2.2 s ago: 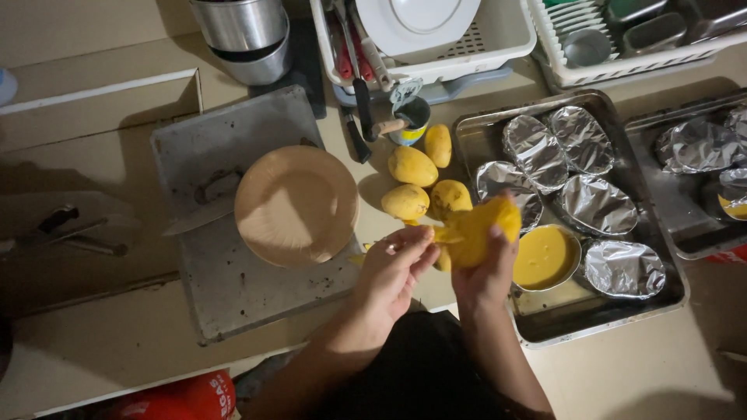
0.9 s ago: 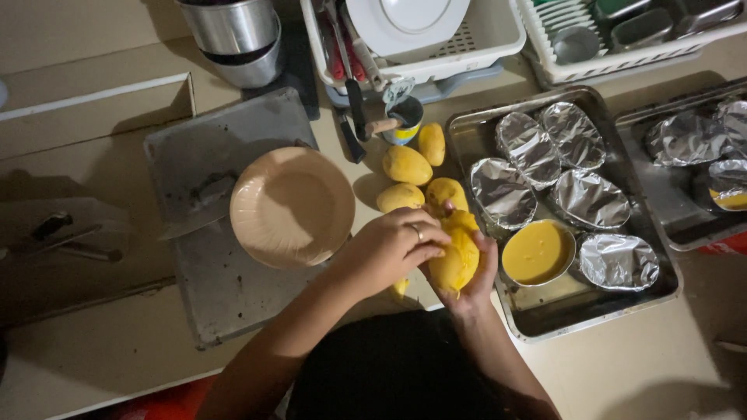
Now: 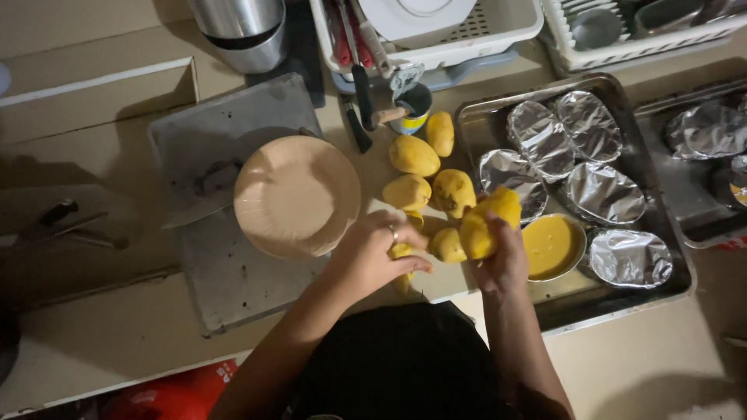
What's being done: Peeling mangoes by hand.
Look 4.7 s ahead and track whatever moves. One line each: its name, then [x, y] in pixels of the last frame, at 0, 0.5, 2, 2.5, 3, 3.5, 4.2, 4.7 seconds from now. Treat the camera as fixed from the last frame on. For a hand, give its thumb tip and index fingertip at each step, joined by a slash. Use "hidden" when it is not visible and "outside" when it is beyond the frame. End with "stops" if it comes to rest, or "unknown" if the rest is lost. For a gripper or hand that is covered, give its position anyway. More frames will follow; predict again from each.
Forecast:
yellow mango: [489, 223] [468, 235] [488, 236] [481, 229] [479, 209] [478, 222] [454, 247] [482, 272]
left hand: [430, 267]/[425, 244] [447, 255]/[448, 247] [448, 252]/[429, 275] [442, 245]/[426, 267] [434, 210]/[437, 241] [439, 221]/[416, 230] [407, 251]/[391, 260] [353, 269]/[355, 265]
right hand: [493, 217]/[487, 200] [471, 225]/[466, 207] [480, 239]/[509, 199] [489, 220]/[496, 195] [480, 205]/[505, 175] [482, 226]/[484, 195] [478, 240]/[452, 223] [514, 269]/[479, 244]

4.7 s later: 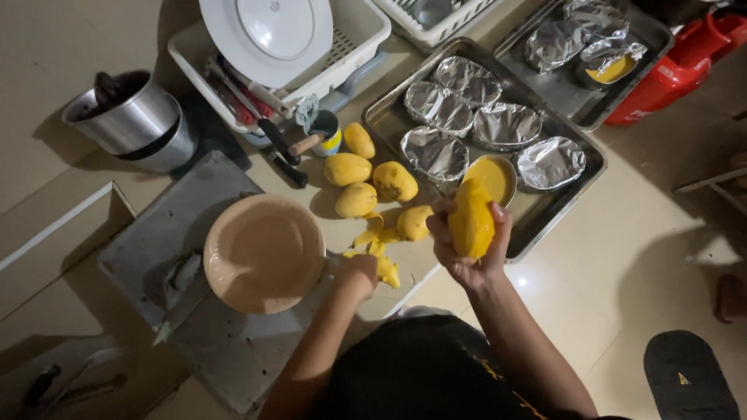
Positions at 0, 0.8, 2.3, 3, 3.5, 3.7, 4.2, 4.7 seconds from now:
yellow mango: [470, 219] [445, 233] [449, 235] [441, 225] [446, 216] [443, 219] [437, 219] [443, 206]
left hand: [372, 279]/[372, 275] [371, 241]/[363, 247] [427, 256]/[414, 237] [417, 240]/[409, 229] [426, 235]/[415, 213] [425, 232]/[426, 213] [426, 231]/[421, 221] [420, 262]/[418, 252]
right hand: [495, 203]/[456, 198] [447, 210]/[421, 208] [445, 224]/[437, 200] [436, 213]/[431, 192] [461, 197]/[442, 186] [453, 202]/[432, 187] [451, 198]/[426, 189] [465, 180]/[442, 180]

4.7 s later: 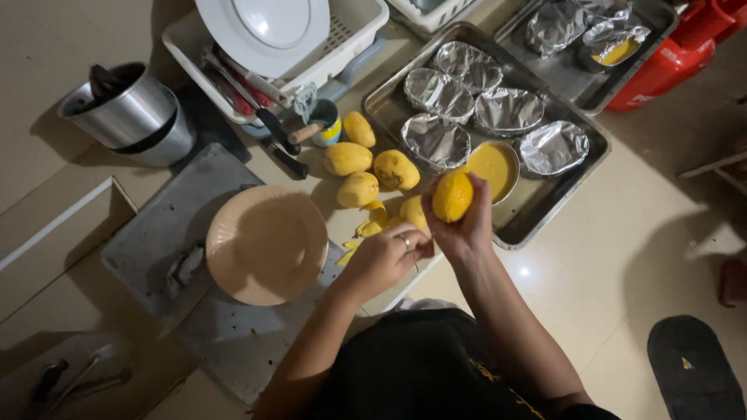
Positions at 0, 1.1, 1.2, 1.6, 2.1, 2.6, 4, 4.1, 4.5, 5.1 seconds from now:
yellow mango: [452, 196] [304, 217] [288, 220] [259, 266] stops
yellow mango: [413, 212] [413, 212] [413, 212] [413, 212] [413, 212] [413, 212] [415, 199] [413, 202] [420, 212] [421, 228]
round beige plate: [266, 245] [266, 245] [266, 245] [266, 245] [266, 245] [282, 232] [265, 262] stops
left hand: [424, 254]/[422, 244] [390, 262]/[380, 262] [382, 263]/[373, 264] [378, 267]/[368, 275] [397, 248]/[394, 249] [361, 263]/[345, 229] [392, 240]/[390, 229] [393, 229]/[392, 221] [407, 226]/[405, 213] [403, 246]/[395, 241]
right hand: [471, 171]/[447, 171] [323, 236]/[324, 195] [312, 238]/[313, 199] [303, 226]/[299, 186] [399, 253]/[394, 242] [411, 249]/[404, 229] [435, 211]/[431, 197] [443, 211]/[433, 207] [460, 223]/[430, 204] [448, 256]/[433, 205]

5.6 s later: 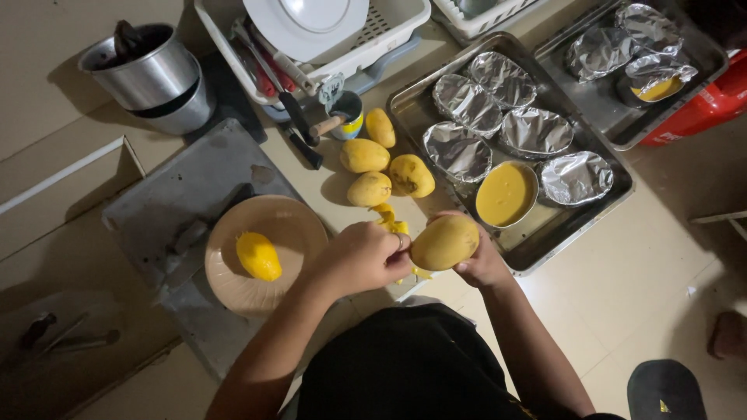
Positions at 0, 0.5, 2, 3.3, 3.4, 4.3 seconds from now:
yellow mango: [445, 243] [447, 239] [412, 249] [433, 237] [431, 237] [434, 211]
left hand: [408, 259]/[390, 259] [412, 255]/[398, 255] [403, 250]/[392, 260] [422, 228]/[419, 217] [421, 228]/[417, 217] [423, 191]/[419, 189]
right hand: [457, 266]/[437, 215] [459, 263]/[440, 214] [392, 279]/[401, 227] [442, 247]/[441, 222] [435, 248]/[439, 222] [437, 223]/[449, 198]

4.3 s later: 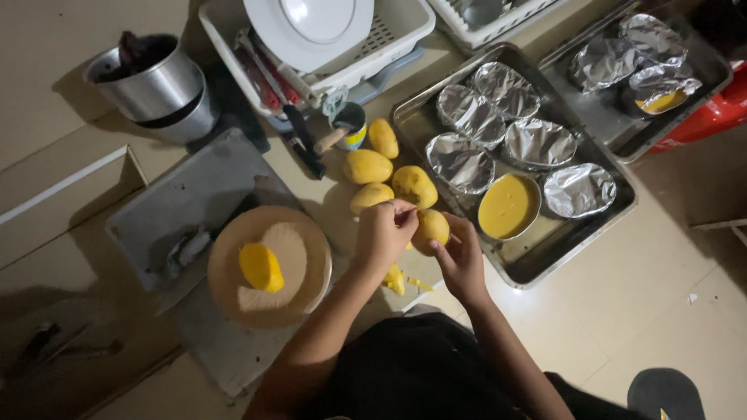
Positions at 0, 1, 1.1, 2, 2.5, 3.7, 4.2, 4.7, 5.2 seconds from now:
yellow mango: [430, 231] [445, 218] [451, 213] [431, 233] [437, 237] [479, 228] [508, 213] [495, 230] [445, 260]
left hand: [417, 212]/[414, 209] [418, 230]/[420, 231] [417, 234]/[420, 239] [414, 213]/[415, 203] [425, 222]/[421, 213] [414, 233]/[416, 237] [401, 277]/[407, 284] [377, 267]/[365, 274] [431, 236]/[437, 227]
right hand: [433, 243]/[445, 217] [452, 235]/[437, 208] [463, 224]/[436, 205] [433, 249]/[422, 214] [424, 256]/[432, 215] [501, 232]/[473, 213] [546, 219]/[491, 192] [534, 230]/[473, 212] [456, 280]/[438, 238]

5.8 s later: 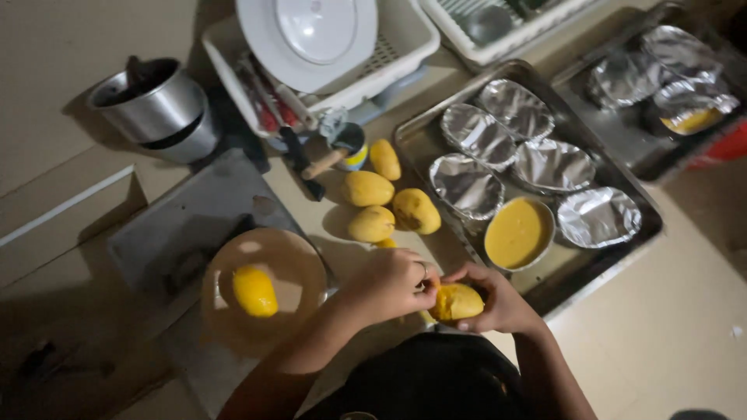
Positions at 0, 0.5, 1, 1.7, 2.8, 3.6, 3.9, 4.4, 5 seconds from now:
yellow mango: [456, 303] [424, 268] [443, 275] [436, 282] [435, 286] [405, 284] [399, 299] [368, 323] [361, 307]
left hand: [433, 293]/[432, 282] [406, 266]/[405, 266] [403, 267]/[407, 267] [419, 276]/[414, 277] [360, 278]/[363, 268] [416, 312]/[413, 274] [407, 324]/[418, 292] [374, 351]/[391, 320] [353, 320]/[379, 298]
right hand: [459, 327]/[446, 283] [432, 292]/[431, 250] [421, 301]/[441, 252] [442, 269]/[430, 262] [455, 267]/[431, 262] [438, 289]/[432, 258] [424, 303]/[429, 290] [390, 318]/[397, 309] [381, 309]/[386, 315]

